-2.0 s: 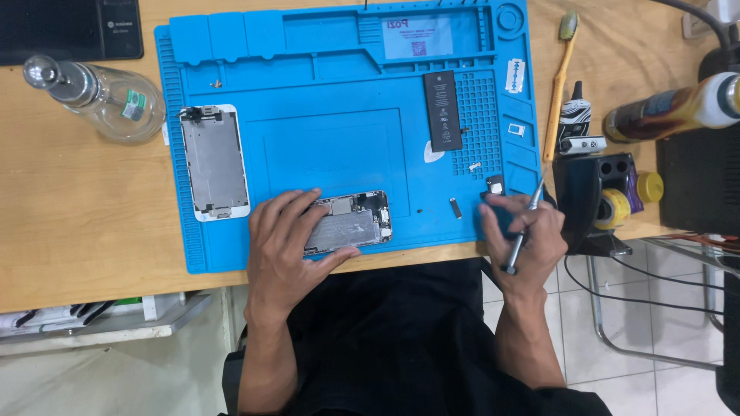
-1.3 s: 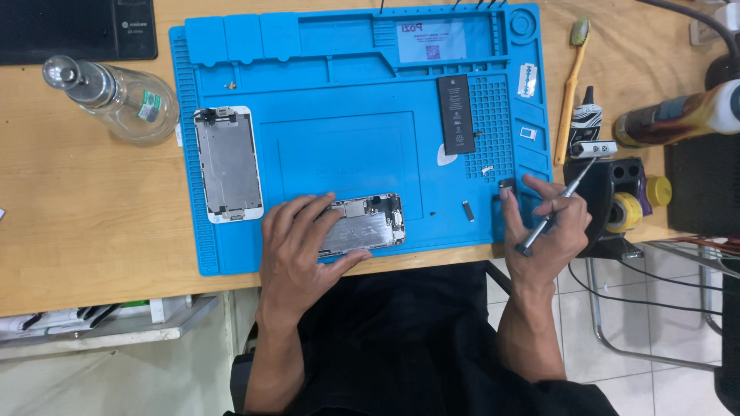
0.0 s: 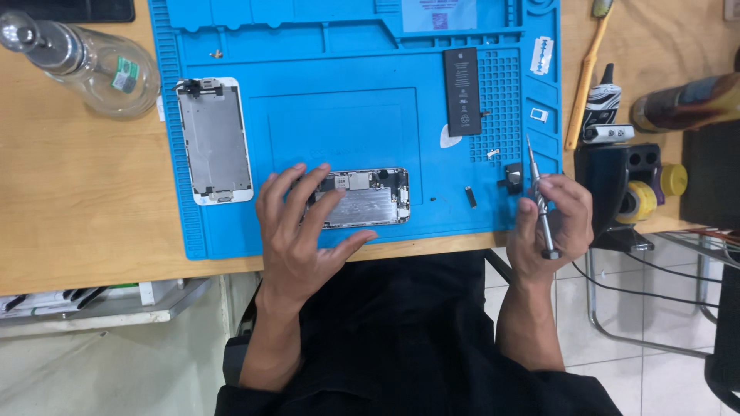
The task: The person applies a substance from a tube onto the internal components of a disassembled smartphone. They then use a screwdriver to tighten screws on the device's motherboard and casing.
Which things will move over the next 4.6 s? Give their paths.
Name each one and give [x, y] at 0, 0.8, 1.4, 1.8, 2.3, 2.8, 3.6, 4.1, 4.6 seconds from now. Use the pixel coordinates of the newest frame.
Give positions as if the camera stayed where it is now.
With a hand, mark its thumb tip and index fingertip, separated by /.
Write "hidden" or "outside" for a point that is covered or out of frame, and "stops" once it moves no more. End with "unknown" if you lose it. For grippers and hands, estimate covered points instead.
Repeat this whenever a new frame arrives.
silver precision screwdriver: [540, 202] [543, 201] [479, 211] [477, 208] [476, 208] [471, 215] [496, 229] [499, 228] [557, 207]
small narrow metal part: [471, 196] [427, 204] [392, 209] [392, 209] [391, 209] hidden hidden hidden hidden
left hand: [378, 231]/[341, 194] [414, 203]/[424, 196] [385, 212]/[389, 210] [385, 206]/[393, 204] [382, 210]/[388, 203] [389, 233]/[390, 212] stops
right hand: [528, 199]/[543, 186] [521, 189]/[529, 179] [453, 199]/[459, 199] [455, 197]/[459, 197] [453, 199]/[458, 197] [449, 206]/[452, 203] [464, 215]/[467, 196] [473, 215]/[475, 196] [529, 190]/[593, 213]

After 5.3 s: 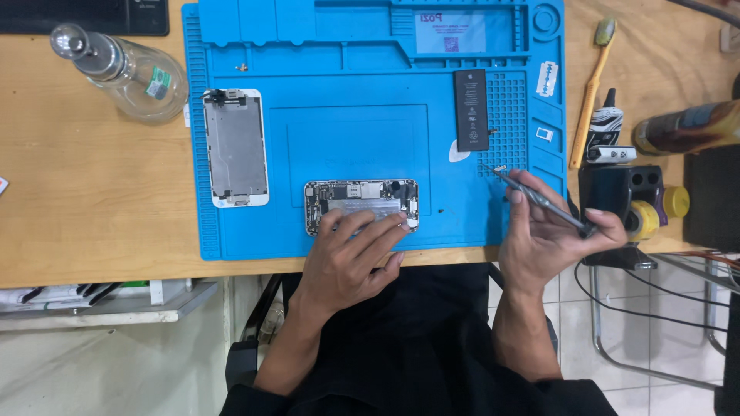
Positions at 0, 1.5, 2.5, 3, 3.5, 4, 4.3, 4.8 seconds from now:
silver precision screwdriver: [543, 202] [473, 229] [472, 231] [476, 231] [462, 239] [455, 238] [423, 244] [409, 244]
left hand: [402, 250]/[406, 226] [397, 231]/[397, 229] [397, 231]/[396, 231] [402, 240]/[394, 225] [415, 260]/[402, 223] stops
right hand: [518, 186]/[578, 215] [451, 232]/[514, 219] [451, 233]/[514, 221] [455, 232]/[522, 211] [442, 244]/[498, 232] [435, 244]/[482, 230] [415, 254]/[429, 249] [409, 254]/[395, 248]

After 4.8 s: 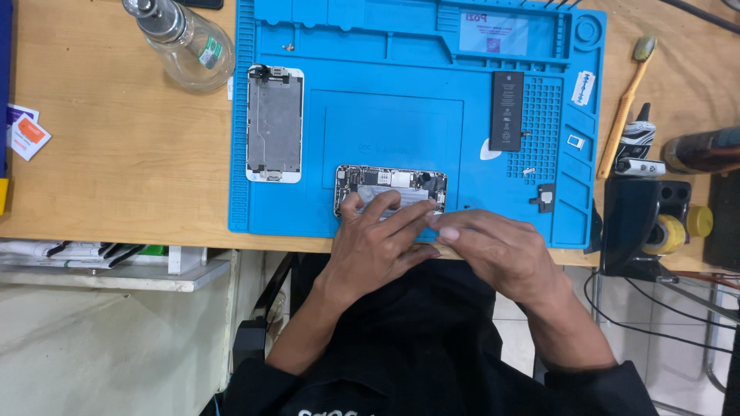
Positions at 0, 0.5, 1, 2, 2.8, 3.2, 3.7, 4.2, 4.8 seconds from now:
silver precision screwdriver: [443, 230] [465, 225] [484, 220] [549, 202] [496, 213] [494, 214] [510, 206] stops
left hand: [442, 253]/[430, 218] [442, 253]/[429, 217] [442, 254]/[429, 217] [440, 237]/[427, 216] [421, 216]/[423, 216] [422, 218]/[421, 218] [440, 236]/[424, 213] stops
right hand: [441, 241]/[431, 232] [437, 240]/[425, 229] [471, 225]/[520, 197] [537, 196]/[604, 190] [482, 216]/[541, 192] [478, 218]/[538, 192] [492, 201]/[563, 185] [478, 198]/[546, 179] [480, 202]/[546, 186]

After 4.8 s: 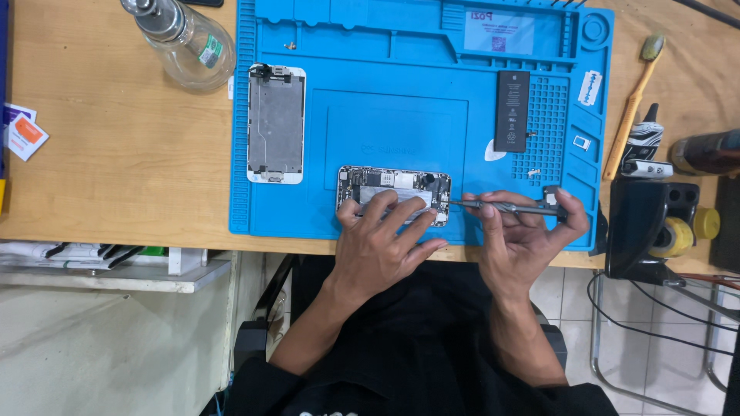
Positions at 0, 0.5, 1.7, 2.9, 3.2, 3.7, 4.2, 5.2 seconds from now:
silver precision screwdriver: [511, 208] [521, 217] [505, 240] [513, 217] [510, 214] [505, 219] stops
left hand: [445, 241]/[433, 215] [436, 233]/[430, 189] [425, 231]/[413, 210] [441, 239]/[428, 210] [432, 218]/[426, 203] [431, 215]/[433, 211] [432, 216]/[431, 213] [442, 230]/[432, 216]
right hand: [485, 204]/[553, 188] [507, 212]/[588, 206] [481, 231]/[557, 255] [490, 214]/[567, 206] [490, 216]/[564, 203] [488, 219]/[561, 201] [486, 220]/[558, 204] [482, 218]/[549, 211]

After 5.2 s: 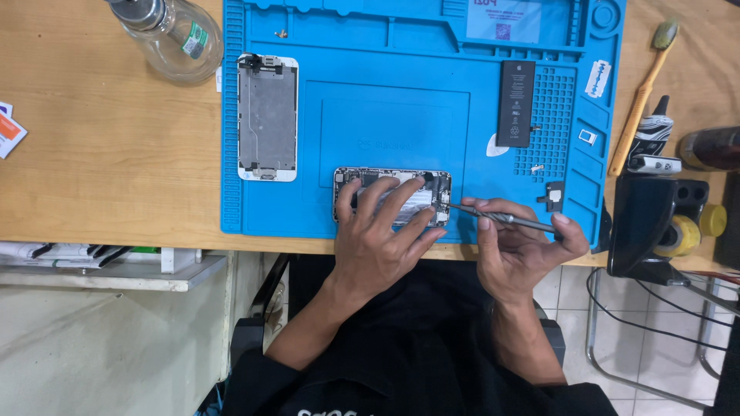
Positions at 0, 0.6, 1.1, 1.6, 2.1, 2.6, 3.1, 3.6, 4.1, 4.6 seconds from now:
silver precision screwdriver: [503, 217] [470, 213] [442, 204] [449, 195] [444, 200] [450, 201] [588, 217] [593, 271] [584, 266] [588, 260]
left hand: [441, 229]/[430, 214] [440, 229]/[431, 213] [443, 230]/[432, 214] [444, 230]/[433, 215] [448, 233]/[434, 215] [453, 235]/[434, 218] [444, 228]/[429, 215] [491, 209]/[492, 192] [571, 211]/[568, 184] [564, 178]/[559, 164]
right hand: [483, 216]/[554, 211] [455, 218]/[471, 197] [455, 220]/[437, 207] [451, 215]/[438, 199] [451, 214]/[444, 198] [447, 221]/[446, 197] [572, 211]/[691, 217] [601, 248]/[663, 247] [599, 246]/[655, 230] [597, 235]/[642, 214]

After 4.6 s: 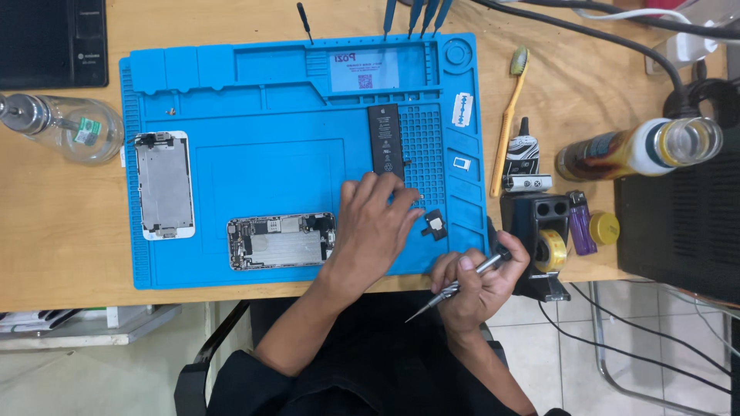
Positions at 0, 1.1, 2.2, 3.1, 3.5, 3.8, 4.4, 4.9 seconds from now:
silver precision screwdriver: [460, 285] [464, 236] [352, 215] [357, 214] [352, 217] [350, 219] [349, 222] [357, 231]
black and silver speaker module: [435, 224] [428, 228] [318, 222] [322, 221] [317, 224] [317, 224] [317, 230] [320, 229]
left hand: [422, 210]/[416, 198] [327, 230]/[327, 223] [297, 251]/[294, 232] [292, 247]/[296, 246] [291, 241]/[294, 238] [293, 242]/[294, 233] [294, 231]/[291, 221] [295, 224]/[298, 220]
right hand: [466, 259]/[504, 236] [427, 243]/[447, 227] [314, 218]/[332, 209] [318, 218]/[339, 209] [314, 220]/[334, 214] [314, 221]/[329, 217] [316, 227]/[329, 221] [328, 240]/[339, 231]

